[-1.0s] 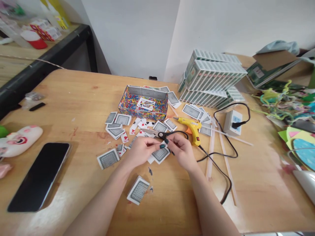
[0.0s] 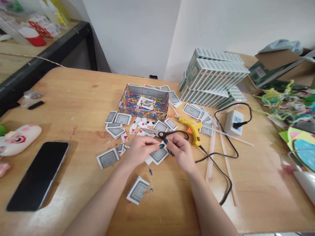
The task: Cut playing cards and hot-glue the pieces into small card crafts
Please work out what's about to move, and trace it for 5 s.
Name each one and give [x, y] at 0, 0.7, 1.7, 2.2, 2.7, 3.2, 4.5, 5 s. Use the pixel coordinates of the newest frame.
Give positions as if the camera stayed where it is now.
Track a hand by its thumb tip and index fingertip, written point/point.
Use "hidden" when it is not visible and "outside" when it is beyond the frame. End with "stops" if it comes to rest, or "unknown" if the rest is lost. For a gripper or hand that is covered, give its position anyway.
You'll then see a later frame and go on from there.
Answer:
playing card with end tabs: [159, 154] [159, 155] [159, 147] [159, 148] [164, 137] [168, 132] [164, 136] [165, 136]
left hand: [162, 145]/[162, 149] [162, 147]/[161, 151] [161, 140]/[161, 139] [158, 141]/[155, 146] [157, 137]/[160, 133] [151, 131]/[154, 132] [161, 143]/[160, 147] [163, 144]/[162, 148]
right hand: [166, 141]/[167, 145] [166, 141]/[167, 145] [166, 141]/[166, 144] [165, 141]/[164, 145] [173, 137]/[169, 139] [173, 136]/[172, 138] [168, 138]/[169, 128] [169, 138]/[168, 136]

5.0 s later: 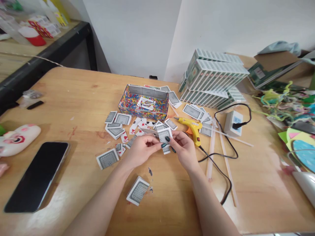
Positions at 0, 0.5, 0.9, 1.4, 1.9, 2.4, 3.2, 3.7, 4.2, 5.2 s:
playing card with end tabs: [165, 136] [164, 137] [164, 137] [159, 132] [156, 132] [154, 133] [155, 132] [154, 132] [156, 133] [152, 130]
left hand: [163, 144]/[162, 149] [160, 144]/[161, 149] [161, 144]/[160, 148] [160, 139]/[158, 144] [157, 138]/[156, 145] [157, 139]/[156, 148] [158, 139]/[154, 151] [158, 138]/[156, 149] [159, 139]/[159, 150] [156, 136]/[158, 143]
right hand: [169, 138]/[168, 136] [167, 138]/[168, 137] [168, 138]/[168, 136] [171, 134]/[168, 134] [167, 139]/[166, 140] [166, 138]/[165, 139] [164, 141]/[163, 146] [166, 141]/[163, 145] [165, 141]/[164, 147] [165, 142]/[161, 144]

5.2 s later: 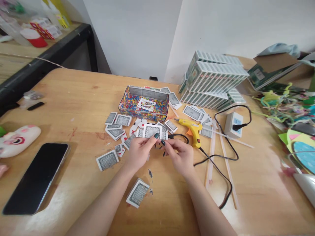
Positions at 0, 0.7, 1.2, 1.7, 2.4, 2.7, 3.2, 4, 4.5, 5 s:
playing card with end tabs: [152, 132] [151, 132] [154, 132] [158, 134] [161, 134] [162, 137] [165, 135] [157, 140] [155, 107] [140, 112]
left hand: [156, 138]/[159, 145] [155, 137]/[158, 141] [159, 139]/[161, 143] [159, 139]/[158, 147] [154, 136]/[152, 144] [155, 138]/[153, 147] [158, 137]/[161, 140] [154, 136]/[152, 140] [132, 123]/[133, 127] [135, 125]/[132, 118]
right hand: [165, 144]/[162, 145] [170, 141]/[167, 143] [171, 136]/[167, 146] [165, 140]/[165, 145] [167, 140]/[168, 146] [167, 142]/[171, 148] [182, 135]/[174, 138] [163, 143]/[161, 141] [161, 110]/[160, 110] [146, 113]/[143, 113]

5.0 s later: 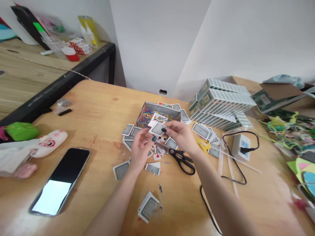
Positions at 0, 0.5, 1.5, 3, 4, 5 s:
playing card with end tabs: [158, 129] [162, 135] [160, 123] [159, 124] [159, 123] [159, 126]
left hand: [153, 139]/[150, 133] [154, 147]/[158, 141] [158, 145]/[161, 143] [157, 145]/[161, 143] [158, 146]/[161, 144] [158, 147]/[160, 134]
right hand: [164, 130]/[161, 130] [165, 135]/[163, 136] [165, 125]/[159, 124] [167, 127]/[163, 128] [162, 123]/[163, 127] [160, 123]/[161, 127]

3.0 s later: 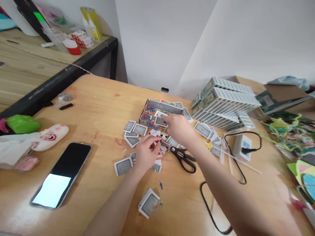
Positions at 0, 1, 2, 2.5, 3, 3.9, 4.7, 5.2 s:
trimmed grey-backed playing card: [149, 203] [149, 203] [149, 203] [149, 203] [149, 203] [148, 205] [160, 148] [147, 136]
left hand: [159, 143]/[163, 141] [159, 143]/[163, 141] [159, 144]/[162, 132] [159, 144]/[162, 132] [159, 144]/[162, 134] [150, 137]/[152, 133] [165, 146]/[162, 132] [151, 140]/[150, 129]
right hand: [170, 124]/[165, 125] [164, 120]/[165, 124] [162, 121]/[163, 124] [161, 123]/[162, 126] [161, 123]/[160, 126] [151, 209]/[150, 199] [162, 160]/[158, 153] [156, 171]/[157, 161]

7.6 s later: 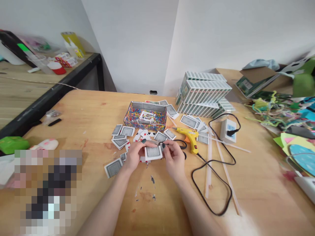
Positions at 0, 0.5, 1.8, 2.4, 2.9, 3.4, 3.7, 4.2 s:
trimmed grey-backed playing card: [153, 153] [156, 151] [150, 142] [146, 141] [155, 147] [141, 138] [146, 141] [151, 145]
small cut card strip: [156, 147] [160, 147] hidden hidden [163, 145] [163, 152] stops
yellow hot glue gun: [190, 136] [190, 136] [190, 135] [196, 134] [179, 137] [178, 138] [176, 139] [176, 142]
left hand: [146, 142]/[154, 148] [158, 149]/[159, 144] [156, 146]/[154, 135] [152, 144]/[153, 138] [158, 149]/[157, 144] [142, 136]/[141, 133] [141, 138]/[143, 134] [145, 141]/[149, 138]
right hand: [165, 146]/[164, 144] [167, 144]/[166, 143] [191, 143]/[195, 140] [190, 145]/[193, 140] [169, 144]/[174, 139] [172, 147]/[176, 140] [170, 147]/[174, 142] [172, 149]/[177, 141]

